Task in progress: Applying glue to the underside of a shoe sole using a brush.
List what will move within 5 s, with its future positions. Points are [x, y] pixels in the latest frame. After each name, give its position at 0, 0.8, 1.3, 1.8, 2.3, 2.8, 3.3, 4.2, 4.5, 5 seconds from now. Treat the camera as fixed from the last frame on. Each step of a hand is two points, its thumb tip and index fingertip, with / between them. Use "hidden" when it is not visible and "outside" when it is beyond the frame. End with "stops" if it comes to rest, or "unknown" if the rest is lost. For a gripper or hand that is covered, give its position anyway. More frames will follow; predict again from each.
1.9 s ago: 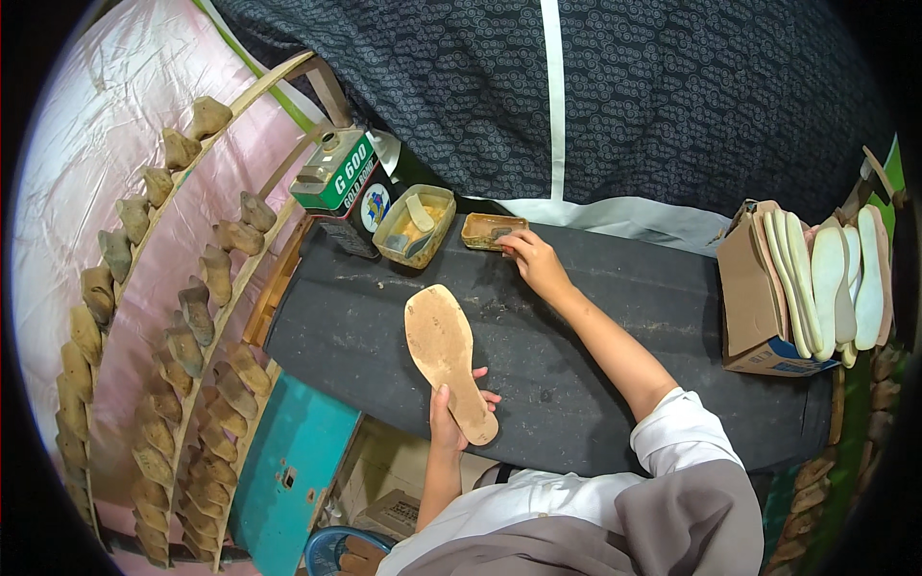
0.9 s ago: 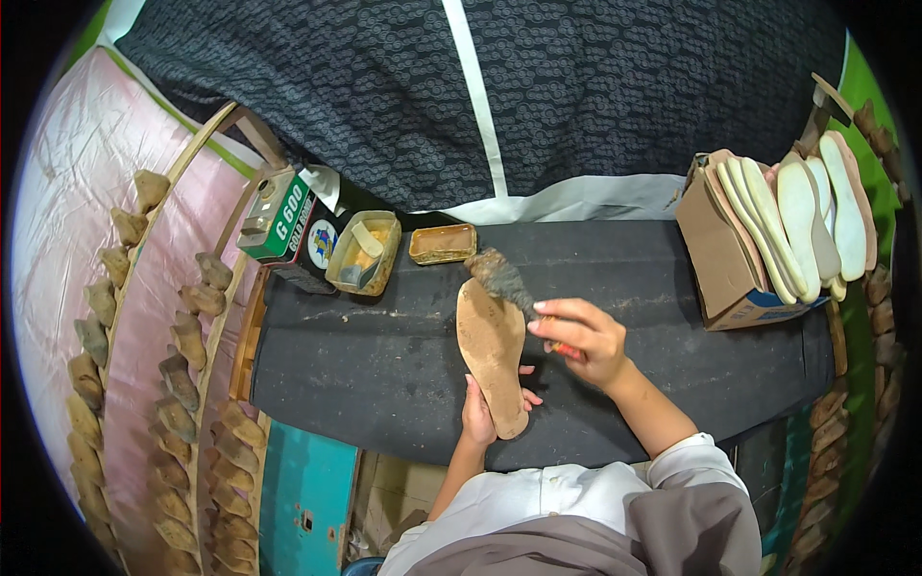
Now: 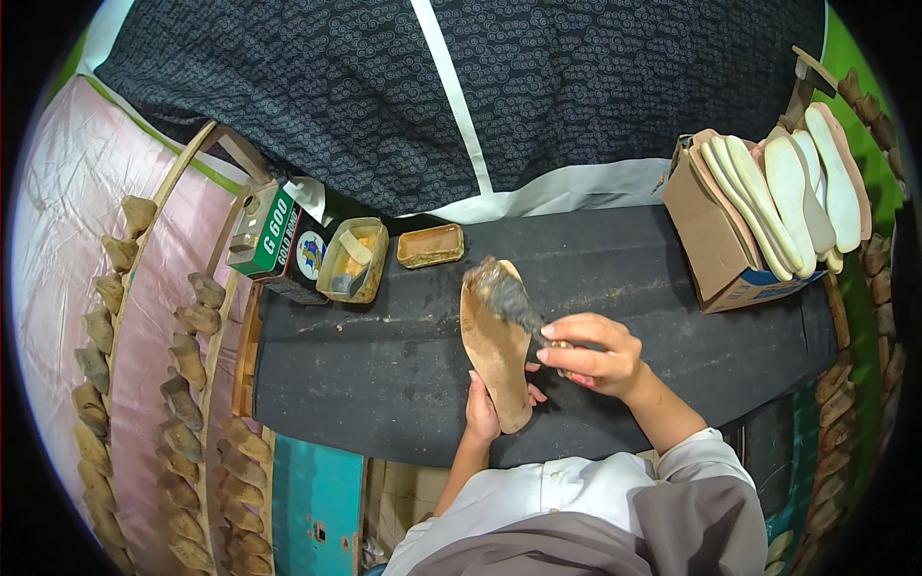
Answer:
tan shoe sole: [497, 350] [493, 353] [496, 351] [497, 350] [498, 351] [491, 349] [486, 348] [476, 352] [476, 353] [481, 364]
glue-crusted brush with red handle: [533, 323] [546, 303] [550, 303] [550, 321] [551, 321] [558, 301] [572, 284] [558, 301] [538, 337] [563, 310]
left hand: [465, 371]/[521, 359] [460, 372]/[518, 360] [461, 371]/[518, 360] [460, 373]/[519, 361] [462, 377]/[520, 363] [457, 377]/[515, 363] [452, 379]/[508, 362] [445, 383]/[502, 365] [444, 386]/[499, 363] [453, 399]/[505, 373]
right hand: [552, 371]/[544, 358] [568, 354]/[560, 341] [573, 357]/[564, 344] [574, 369]/[570, 353] [575, 357]/[572, 347] [581, 340]/[573, 327] [593, 322]/[585, 308] [577, 351]/[571, 337] [563, 375]/[558, 365] [590, 348]/[584, 338]

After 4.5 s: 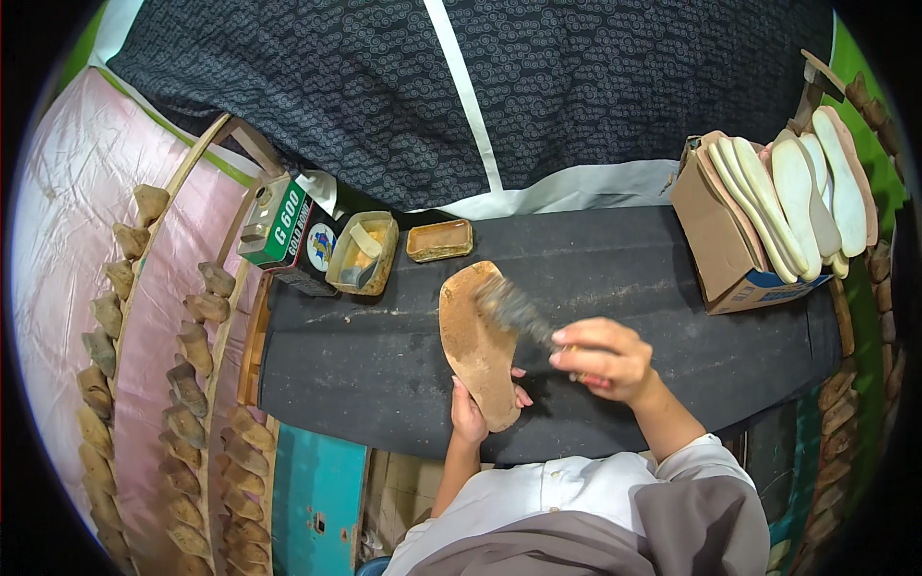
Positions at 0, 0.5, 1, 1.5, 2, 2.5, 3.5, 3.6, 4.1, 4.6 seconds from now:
tan shoe sole: [480, 347] [485, 358] [509, 369] [524, 383] [539, 398] [529, 381] [444, 366] [443, 366] [438, 367] [436, 364]
glue-crusted brush with red handle: [540, 330] [565, 304] [597, 337] [615, 347] [633, 336] [638, 304] [520, 336] [502, 382] [487, 391] [477, 381]
left hand: [447, 378]/[502, 358] [455, 392]/[507, 367] [480, 406]/[535, 379] [494, 422]/[549, 389] [510, 438]/[563, 402] [495, 419]/[550, 387] [414, 396]/[470, 378] [415, 395]/[470, 377] [411, 395]/[465, 375] [407, 392]/[463, 373]
right hand: [564, 369]/[558, 358] [591, 343]/[585, 332] [621, 369]/[620, 362] [636, 377]/[638, 376] [656, 367]/[660, 364] [662, 336]/[662, 333] [539, 380]/[536, 372] [526, 411]/[519, 407] [517, 419]/[506, 416] [512, 411]/[500, 409]

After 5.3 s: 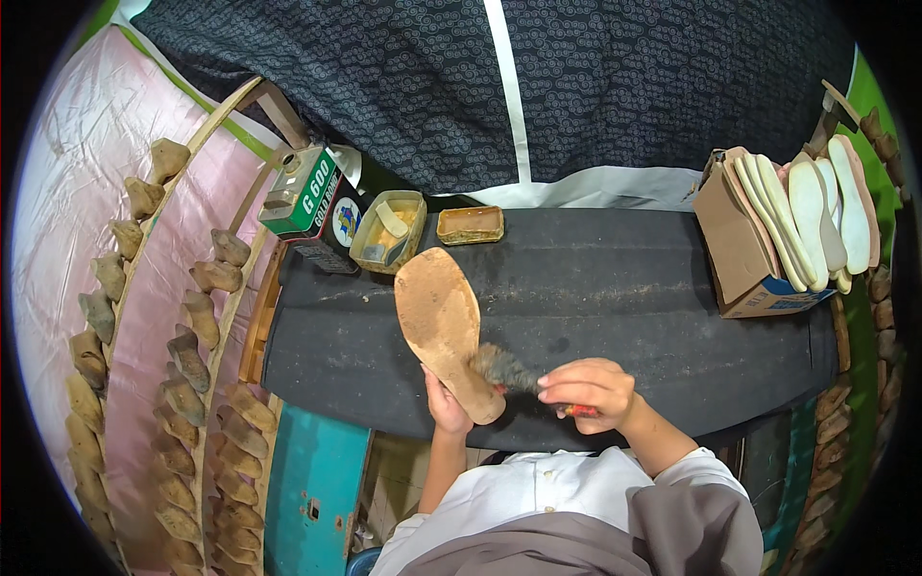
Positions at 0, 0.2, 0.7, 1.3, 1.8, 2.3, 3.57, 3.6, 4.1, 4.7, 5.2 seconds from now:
tan shoe sole: [447, 336] [442, 338] [420, 354] [419, 356] [453, 323] [443, 309] [441, 318] [442, 318] [462, 310] stops
glue-crusted brush with red handle: [530, 382] [535, 364] [493, 221] [487, 207] [490, 306] [513, 350] [534, 362] [536, 359] [508, 353] [505, 347] [505, 355]
left hand: [418, 367]/[460, 339] [415, 370]/[455, 342] [390, 389]/[439, 356] [390, 388]/[439, 357] [419, 351]/[477, 330] [407, 347]/[453, 314] [406, 355]/[464, 319] [406, 355]/[465, 320] [421, 352]/[472, 327] [432, 344]/[478, 324] [406, 363]/[464, 315]
right hand: [555, 404]/[545, 394] [569, 376]/[554, 367] [507, 228]/[495, 216] [511, 216]/[497, 203] [524, 336]/[504, 322] [542, 382]/[532, 377] [558, 386]/[555, 376] [559, 384]/[558, 373] [533, 392]/[531, 382] [531, 390]/[524, 378] [528, 395]/[523, 382]

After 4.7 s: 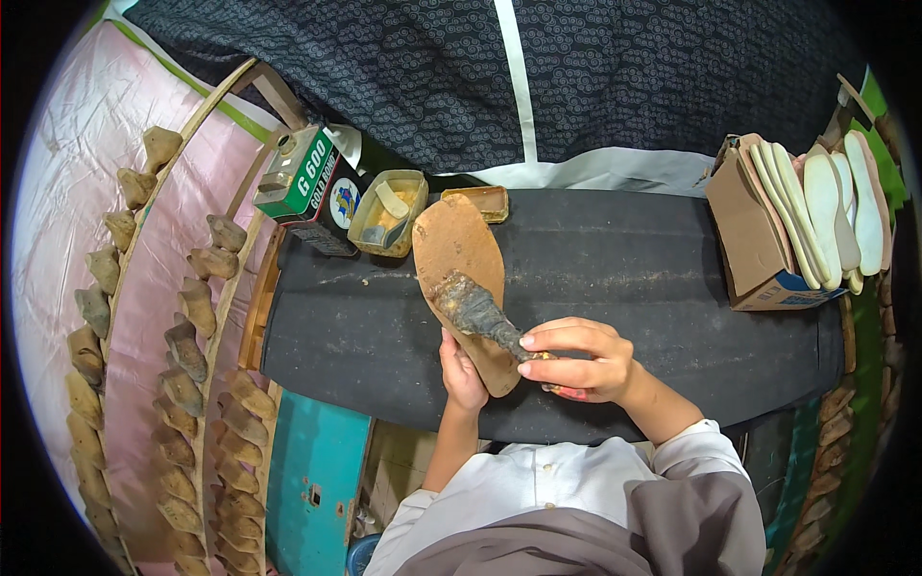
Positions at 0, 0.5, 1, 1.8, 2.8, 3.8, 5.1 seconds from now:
tan shoe sole: [465, 292] [464, 295] [461, 298] [458, 299] [438, 299] [420, 295] [400, 300]
glue-crusted brush with red handle: [509, 337] [508, 346] [500, 353] [500, 361] [503, 380] [493, 374] [500, 384]
left hand: [433, 330]/[481, 309] [405, 350]/[467, 300] [401, 358]/[477, 307] [396, 365]/[475, 310] [416, 334]/[467, 311] [405, 333]/[444, 300] [378, 331]/[408, 294]
right hand: [536, 384]/[529, 372] [532, 390]/[527, 377] [525, 390]/[518, 375] [532, 389]/[522, 378] [530, 409]/[521, 403] stops

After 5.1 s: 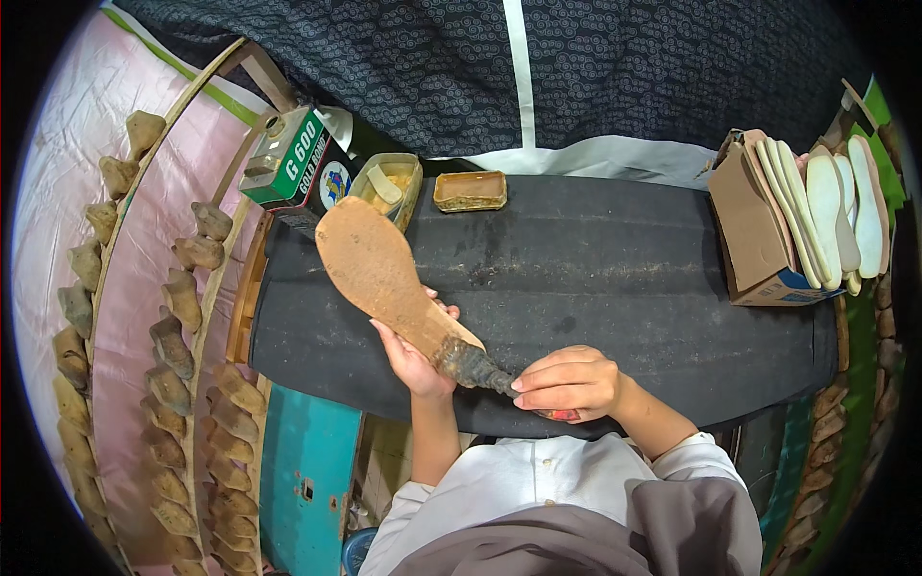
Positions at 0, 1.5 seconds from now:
tan shoe sole: [393, 291] [375, 299]
left hand: [371, 325]/[402, 285] [356, 336]/[383, 291]

